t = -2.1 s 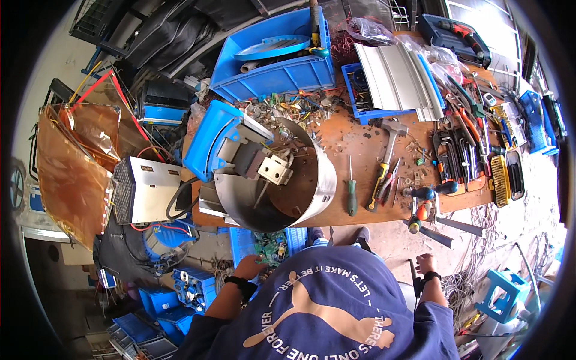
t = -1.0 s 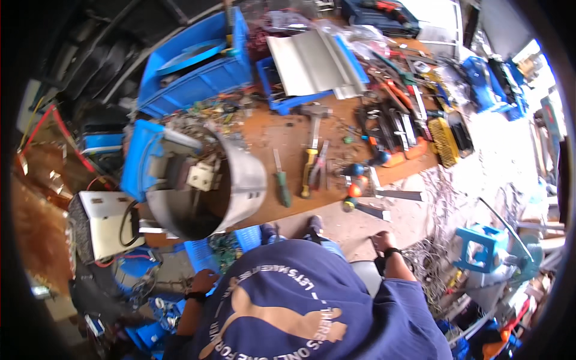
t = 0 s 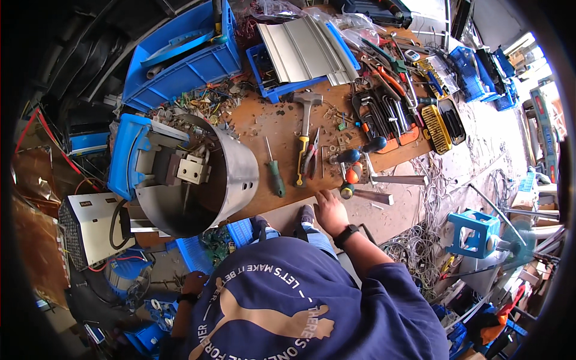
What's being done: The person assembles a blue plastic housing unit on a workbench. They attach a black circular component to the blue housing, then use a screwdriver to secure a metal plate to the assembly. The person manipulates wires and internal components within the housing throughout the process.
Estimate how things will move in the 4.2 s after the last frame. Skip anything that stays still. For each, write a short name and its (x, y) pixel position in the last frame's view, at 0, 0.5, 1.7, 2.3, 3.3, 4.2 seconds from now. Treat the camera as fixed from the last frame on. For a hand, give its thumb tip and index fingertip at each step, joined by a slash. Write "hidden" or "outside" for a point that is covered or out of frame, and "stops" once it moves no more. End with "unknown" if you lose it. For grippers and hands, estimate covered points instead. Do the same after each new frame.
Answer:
blue housing with attached metal drum: (167, 167) (167, 167) (167, 167) (166, 160) (164, 156) (163, 156)
thin metal hex key: (323, 162) (325, 159) (293, 178) (155, 181) (148, 187) (143, 185)
left hand: (207, 277)/(203, 276) (200, 282)/(199, 281) (109, 189)/(105, 185) (123, 156)/(118, 152) (123, 159)/(120, 156) (123, 159)/(120, 157)
right hand: (318, 205)/(317, 196) (313, 173)/(329, 172) (305, 172)/(303, 171) (162, 179)/(166, 174) (159, 187)/(162, 181) (155, 178)/(158, 177)

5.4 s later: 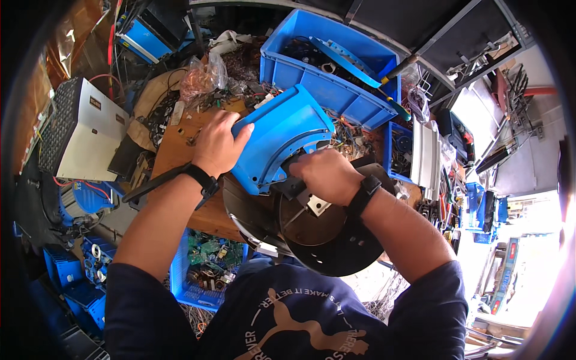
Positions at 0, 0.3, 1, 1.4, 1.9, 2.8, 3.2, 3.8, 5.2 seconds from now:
blue housing with attached metal drum: (288, 159) (289, 160) (291, 160) (288, 159) (287, 160) (284, 184) (283, 182) (285, 180) (298, 132)
thin metal hex key: (282, 181) (283, 183) (281, 190) (280, 185) (280, 183) (270, 172) (265, 172) hidden hidden
right hand: (307, 184)/(301, 177) (306, 183)/(303, 181) (300, 196)/(302, 195) (303, 185)/(300, 184) (306, 182)/(301, 177) (292, 167)/(292, 163) (289, 157)/(291, 155) (274, 148)/(274, 146) (239, 158)/(244, 154)

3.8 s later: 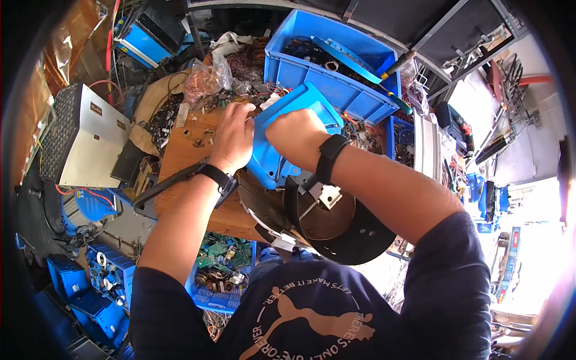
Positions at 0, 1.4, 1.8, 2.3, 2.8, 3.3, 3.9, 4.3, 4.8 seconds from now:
blue housing with attached metal drum: (299, 175) (310, 128) (310, 129) (302, 156) (300, 157) (300, 152) (292, 184) (285, 156) (291, 165)
thin metal hex key: hidden hidden hidden (235, 188) (249, 195) (261, 188) (277, 178) (284, 180) (292, 181)
left hand: (251, 120)/(251, 107) (247, 109)/(256, 101) (247, 115)/(254, 111) (248, 123)/(244, 112) (246, 122)/(241, 111) (246, 122)/(240, 113) (244, 123)/(239, 115) (242, 124)/(241, 117) (241, 120)/(239, 116)
right hand: (288, 144)/(287, 143) (253, 155)/(258, 151) (252, 169)/(251, 165) (248, 207)/(248, 205) (265, 223)/(265, 219) (258, 200)/(261, 198) (280, 170)/(281, 164) (298, 174)/(295, 175) (311, 178)/(305, 173)

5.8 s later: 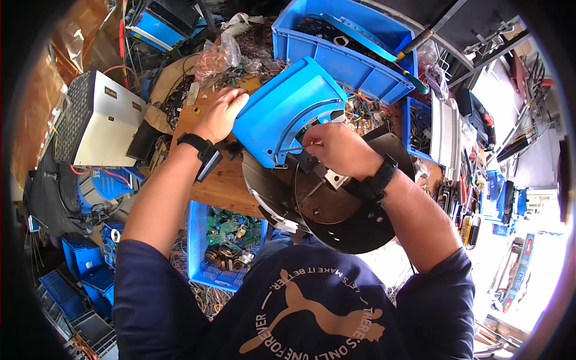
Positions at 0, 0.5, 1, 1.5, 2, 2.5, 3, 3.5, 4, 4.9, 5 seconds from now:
blue housing with attached metal drum: (295, 137) (295, 137) (295, 137) (295, 138) (295, 136) (296, 136) (297, 136) (300, 154) (300, 156) (297, 135) (297, 134)
thin metal hex key: (292, 149) (290, 154) (290, 154) (290, 156) (289, 159) (287, 159) (289, 157) (280, 155) (271, 153) (288, 159) (288, 159)
right hand: (312, 148)/(309, 147) (311, 153)/(309, 150) (311, 155)/(310, 152) (311, 159)/(310, 155) (312, 162)/(309, 158) (310, 160)/(308, 161) (321, 161)/(319, 156) (285, 131)/(283, 127) (268, 131)/(267, 127) (312, 164)/(312, 159) (313, 165)/(313, 161)

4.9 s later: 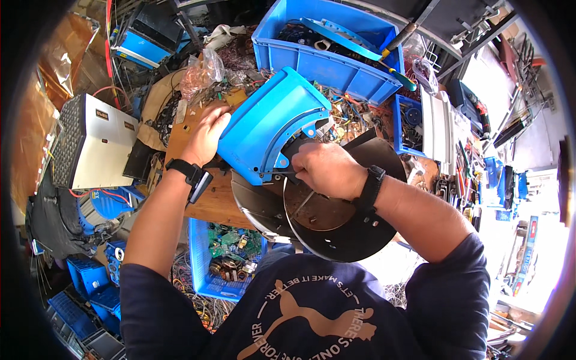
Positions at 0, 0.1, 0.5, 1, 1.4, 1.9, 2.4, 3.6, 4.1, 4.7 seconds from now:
thin metal hex key: (276, 173) (276, 173) (278, 176) (276, 174) (277, 172) (279, 157) (344, 124) (287, 166) (284, 169) (283, 169)
left hand: (224, 114)/(228, 109) (225, 115)/(228, 109) (225, 114)/(227, 108) (226, 115)/(227, 108) (225, 115)/(227, 108) (227, 116)/(228, 108) (226, 116)/(220, 101) (261, 167)/(262, 164) (257, 172)/(257, 170) (258, 169)/(258, 169)
right hand: (301, 176)/(301, 171) (302, 177)/(302, 173) (303, 178)/(301, 176) (301, 177)/(301, 175) (308, 170)/(304, 167) (311, 151)/(307, 149) (361, 135)/(362, 133) (310, 167)/(312, 170) (306, 169)/(308, 170) (304, 169)/(308, 172)

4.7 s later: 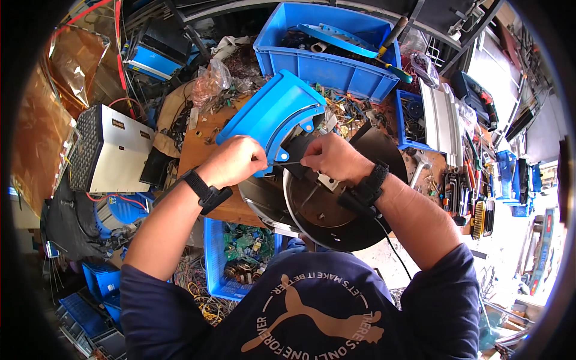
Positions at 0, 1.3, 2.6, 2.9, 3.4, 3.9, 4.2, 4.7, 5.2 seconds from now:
blue housing with attached metal drum: (284, 146) (284, 146) (276, 148) (278, 146) (276, 142) (273, 161) (269, 169) (280, 131) (303, 145)
thin metal hex key: (284, 163) (287, 163) (274, 152) (273, 142) (275, 150) (272, 156) hidden hidden hidden
left hand: (261, 164)/(261, 164) (263, 166)/(262, 166) (263, 164)/(260, 164) (262, 162)/(258, 164) (264, 163)/(260, 164) (249, 163)/(252, 160) (225, 161)/(226, 146) (227, 171)/(225, 165) (254, 189)/(245, 190)
right hand: (303, 162)/(308, 165) (306, 160)/(310, 167) (283, 129)/(283, 129) (283, 129)/(284, 122) (282, 140)/(289, 150) (277, 136)/(283, 141) (256, 142)/(260, 140) (245, 169)/(248, 168) (270, 167)/(264, 164)

